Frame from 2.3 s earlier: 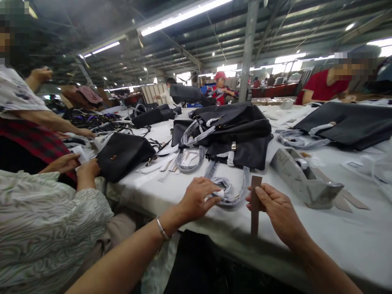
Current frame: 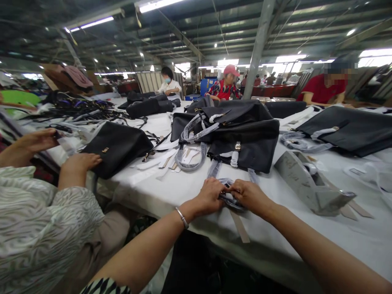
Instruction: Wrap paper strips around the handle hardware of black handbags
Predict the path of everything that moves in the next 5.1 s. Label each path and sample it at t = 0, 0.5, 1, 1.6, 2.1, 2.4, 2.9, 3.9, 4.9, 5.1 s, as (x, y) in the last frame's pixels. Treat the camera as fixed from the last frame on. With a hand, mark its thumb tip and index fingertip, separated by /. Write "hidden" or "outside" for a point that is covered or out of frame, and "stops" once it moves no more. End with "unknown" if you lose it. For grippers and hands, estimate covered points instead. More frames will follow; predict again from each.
white and brown paper strip: (238, 220) (228, 207) (224, 197) (222, 197) (225, 198) (225, 197) (226, 197) (226, 186) (225, 196) (226, 197)
left hand: (225, 202)/(227, 193) (224, 202)/(225, 193) (222, 202)/(231, 191) (220, 199)/(229, 193) (225, 197)/(230, 192) (222, 195)/(228, 194) (224, 191)/(227, 189) (227, 196)/(227, 193) (225, 192)/(222, 194) (225, 191)/(221, 194)
right hand: (232, 191)/(227, 193) (234, 187)/(231, 187) (232, 217)/(231, 216) (227, 206)/(222, 205) (230, 199)/(225, 197) (229, 192)/(225, 192) (228, 190)/(229, 186) (229, 186)/(227, 187) (229, 190)/(228, 192) (228, 192)/(227, 195)

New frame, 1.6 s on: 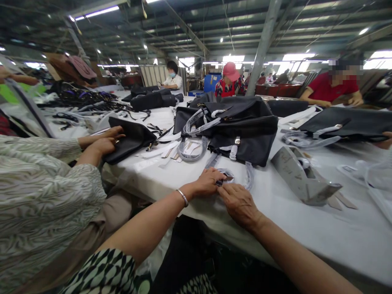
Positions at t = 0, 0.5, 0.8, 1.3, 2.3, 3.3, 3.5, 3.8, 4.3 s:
white and brown paper strip: (219, 185) (222, 185) (222, 185) (223, 185) (224, 175) (223, 184) (223, 185) (221, 183) (221, 189)
left hand: (218, 187)/(226, 182) (222, 184)/(228, 181) (220, 183)/(225, 183) (222, 180)/(225, 178) (224, 184)/(225, 181) (223, 180)/(220, 182) (223, 180)/(219, 182) (217, 180)/(220, 178) (222, 184)/(224, 183)
right hand: (224, 191)/(219, 191) (226, 186)/(222, 184) (226, 180)/(223, 180) (226, 179)/(227, 176) (226, 176)/(225, 176) (226, 179)/(226, 181) (225, 181)/(224, 184) (226, 187)/(222, 187) (222, 199)/(220, 189)

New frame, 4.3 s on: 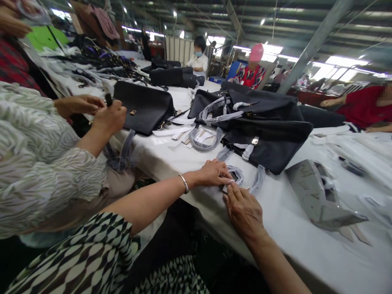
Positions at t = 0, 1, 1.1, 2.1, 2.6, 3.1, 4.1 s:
plastic-wrapped coiled handbag strap: (239, 177) (240, 182) (241, 181) (246, 179) (243, 175) (245, 171) (245, 170)
white and brown paper strip: (228, 185) (229, 179) (231, 180) (232, 176) (236, 174) (235, 170) (232, 168)
piece of clear tape: hidden hidden hidden (242, 191) (233, 178) (235, 179) hidden
left hand: (231, 181)/(232, 180) (228, 184)/(227, 180) (229, 184)/(228, 179) (232, 182)/(228, 176) (232, 178)/(228, 175) (233, 175)/(228, 172) (231, 171)/(226, 170)
right hand: (226, 196)/(226, 185) (348, 195)/(352, 207) (340, 193)/(346, 203) (250, 195)/(244, 196) (235, 180)/(233, 187) (239, 179)/(235, 184) (233, 170)/(233, 179)

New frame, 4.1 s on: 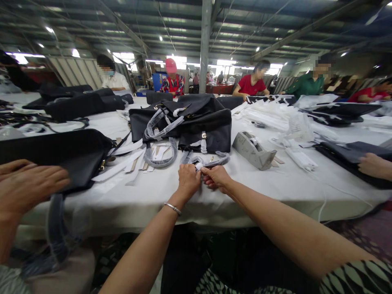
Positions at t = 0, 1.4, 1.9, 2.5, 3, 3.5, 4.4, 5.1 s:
plastic-wrapped coiled handbag strap: (209, 163) (205, 160) (206, 163) (205, 160) (208, 165) (206, 168) (201, 165) (209, 174)
white and brown paper strip: (199, 167) (195, 167) (196, 168) (194, 169) (199, 170) (203, 171) hidden (204, 176)
left hand: (199, 170)/(195, 171) (195, 166)/(192, 173) (196, 168)/(194, 174) (195, 166)/(193, 173) (199, 171)/(197, 177) (204, 170)/(199, 176) (201, 174)/(196, 175) (203, 178)/(201, 175)
right hand: (200, 168)/(204, 175) (204, 173)/(202, 173) (199, 174)/(198, 175) (198, 172)/(197, 172) (218, 179)/(213, 177) (210, 176)/(205, 164) (202, 181)/(200, 172) (214, 184)/(207, 171)

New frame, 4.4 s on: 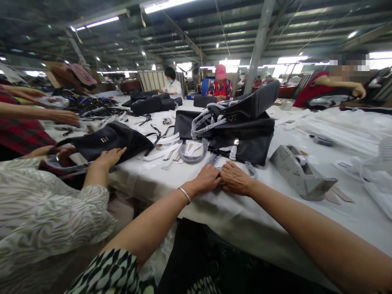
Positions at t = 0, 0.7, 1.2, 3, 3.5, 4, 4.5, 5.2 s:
plastic-wrapped coiled handbag strap: (225, 170) (231, 181) (233, 181) (232, 179) (236, 178) (228, 176) (226, 175) (229, 177)
piece of clear tape: hidden hidden hidden (341, 184) (271, 187) (222, 186) (221, 178) (222, 188)
left hand: (223, 178)/(218, 179) (224, 183)/(223, 180) (223, 185)/(223, 181) (224, 186)/(225, 180) (224, 187)/(225, 180) (224, 186)/(225, 174) (225, 186)/(223, 173) (224, 185)/(226, 180)
right hand: (223, 186)/(223, 177) (234, 193)/(229, 178) (239, 188)/(236, 185) (348, 182)/(351, 191) (276, 187)/(270, 191) (222, 185)/(222, 190) (222, 173)/(222, 173) (222, 187)/(222, 190)

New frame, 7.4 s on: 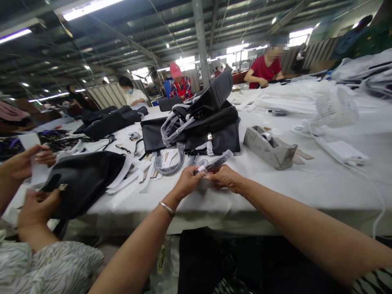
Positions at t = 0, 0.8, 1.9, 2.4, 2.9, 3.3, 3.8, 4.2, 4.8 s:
plastic-wrapped coiled handbag strap: (214, 163) (209, 161) (198, 156) (200, 158) (201, 162) (199, 158) (202, 158) (203, 160) (203, 162)
white and brown paper strip: (202, 170) (197, 169) (187, 165) (191, 167) (192, 169) (189, 166) (192, 167) (193, 169) (195, 172)
left hand: (204, 173)/(204, 174) (203, 170)/(200, 174) (193, 164)/(194, 168) (196, 166)/(195, 172) (197, 168)/(197, 173) (195, 165)/(196, 169) (196, 166)/(197, 171) (197, 169)/(199, 172) (200, 173)/(199, 177)
right hand: (206, 178)/(208, 176) (201, 176)/(204, 175) (205, 172)/(206, 176) (202, 168)/(201, 176) (201, 174)/(199, 176) (197, 169)/(199, 173) (199, 169)/(200, 170) (199, 169)/(204, 168) (203, 173)/(206, 173)

